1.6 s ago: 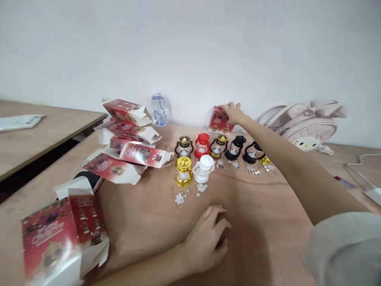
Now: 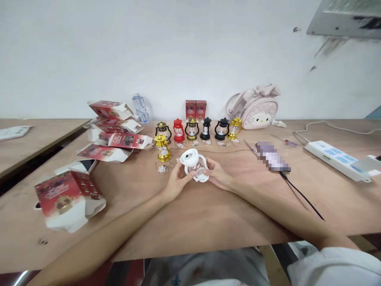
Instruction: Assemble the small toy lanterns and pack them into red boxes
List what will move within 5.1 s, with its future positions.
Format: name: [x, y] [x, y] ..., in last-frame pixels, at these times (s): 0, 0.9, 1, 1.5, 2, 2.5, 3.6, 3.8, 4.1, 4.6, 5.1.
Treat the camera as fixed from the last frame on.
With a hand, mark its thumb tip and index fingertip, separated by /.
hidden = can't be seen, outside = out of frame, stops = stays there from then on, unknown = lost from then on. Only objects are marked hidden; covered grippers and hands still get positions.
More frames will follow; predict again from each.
white toy lantern: [194, 164] [207, 161] [208, 161] [206, 161] [202, 171] [201, 176] stops
left hand: [198, 171]/[194, 159] [180, 166]/[181, 165] [180, 164]/[183, 163] [181, 164]/[182, 162] [180, 164]/[181, 164] [180, 161]/[182, 160] [185, 165]/[186, 164] [177, 161]/[177, 161] [177, 165]/[178, 165] [191, 182]/[199, 181] [198, 176]/[202, 178]

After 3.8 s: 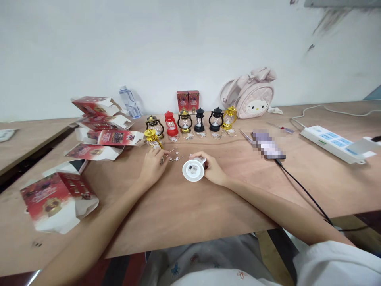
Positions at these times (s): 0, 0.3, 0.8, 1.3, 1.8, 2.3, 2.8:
left hand: [170, 156]/[170, 156] [171, 160]/[172, 159] [182, 176]/[190, 175] [189, 170]/[194, 171] [177, 154]/[176, 154] [178, 152]/[177, 155] [175, 147]/[177, 148]

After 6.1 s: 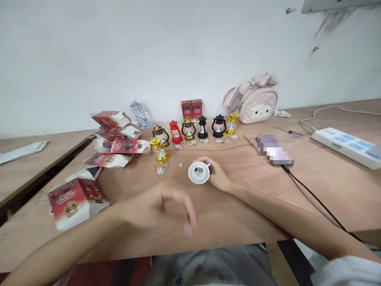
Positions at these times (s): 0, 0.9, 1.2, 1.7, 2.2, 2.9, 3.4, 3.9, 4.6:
white toy lantern: [199, 172] [202, 168] [224, 146] [215, 154] [206, 164] [201, 172] stops
small white battery cover: hidden hidden [196, 163] [196, 163] [188, 164] [195, 175] stops
left hand: [192, 199]/[188, 199] [176, 164]/[176, 166] [154, 151]/[155, 152] [193, 165]/[195, 163] [186, 166]/[185, 167] [191, 180]/[192, 183] [190, 182]/[195, 180] [190, 180]/[194, 180] [192, 179]/[195, 180]
right hand: [198, 177]/[195, 165] [197, 174]/[199, 163] [212, 155]/[219, 146] [206, 163]/[211, 152] [202, 171]/[204, 161] [202, 175]/[198, 164] stops

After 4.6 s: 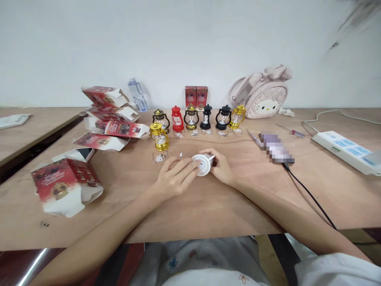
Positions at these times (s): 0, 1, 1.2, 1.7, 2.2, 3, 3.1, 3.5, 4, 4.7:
white toy lantern: [202, 164] [200, 164] [200, 164] [200, 165] [200, 163] [199, 164] [199, 164] [199, 165] [199, 163] [206, 153]
small white battery cover: [201, 166] [198, 167] [198, 167] [198, 167] [197, 165] hidden hidden hidden hidden [205, 154]
left hand: [194, 170]/[197, 171] [191, 168]/[197, 167] [192, 168]/[195, 167] [194, 167]/[194, 169] [193, 166]/[192, 168] [200, 168]/[199, 161] [199, 164]/[200, 159] [197, 163]/[199, 156] [197, 163]/[200, 156] [181, 157]/[183, 155]
right hand: [203, 167]/[199, 156] [202, 168]/[199, 156] [203, 168]/[199, 156] [202, 169]/[198, 156] [202, 168]/[198, 156] [207, 167]/[199, 157] [208, 167]/[199, 157] [211, 167]/[200, 157] [209, 166]/[200, 157] [206, 160]/[208, 150]

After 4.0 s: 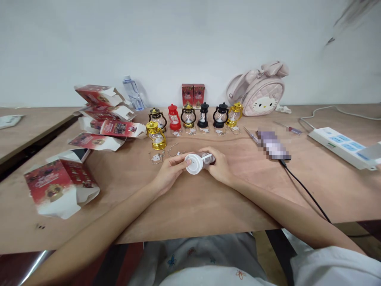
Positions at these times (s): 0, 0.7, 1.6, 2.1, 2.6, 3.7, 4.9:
white toy lantern: [196, 162] [203, 151] [203, 153] [201, 155] [199, 162] [199, 164] [197, 167]
left hand: [194, 161]/[197, 155] [178, 156]/[181, 154] [181, 166]/[182, 168] [184, 157]/[183, 159] [195, 167]/[194, 168] [195, 166]/[195, 167] [197, 166]/[193, 160]
right hand: [207, 165]/[197, 155] [203, 159]/[205, 148] [202, 159]/[204, 149] [203, 161]/[202, 150] [201, 164]/[198, 153] [200, 165]/[198, 154] [202, 166]/[196, 158]

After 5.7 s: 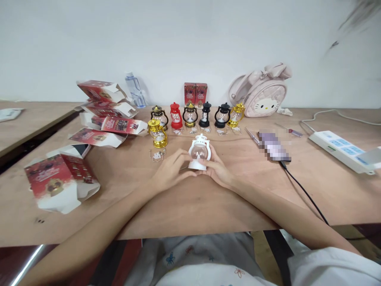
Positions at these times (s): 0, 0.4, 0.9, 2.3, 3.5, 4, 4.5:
white toy lantern: [199, 153] [206, 147] [201, 149] [197, 161] [194, 160] stops
thin wire handle: hidden [183, 164] [175, 154] [174, 161] [172, 159] stops
left hand: [196, 172]/[193, 162] [184, 171]/[181, 171] [176, 145]/[173, 148] [183, 149]/[179, 154] [179, 144]/[173, 152] stops
right hand: [199, 161]/[202, 143] [209, 148]/[206, 145] [206, 150]/[203, 146] [204, 160]/[204, 158] [201, 158]/[203, 160] stops

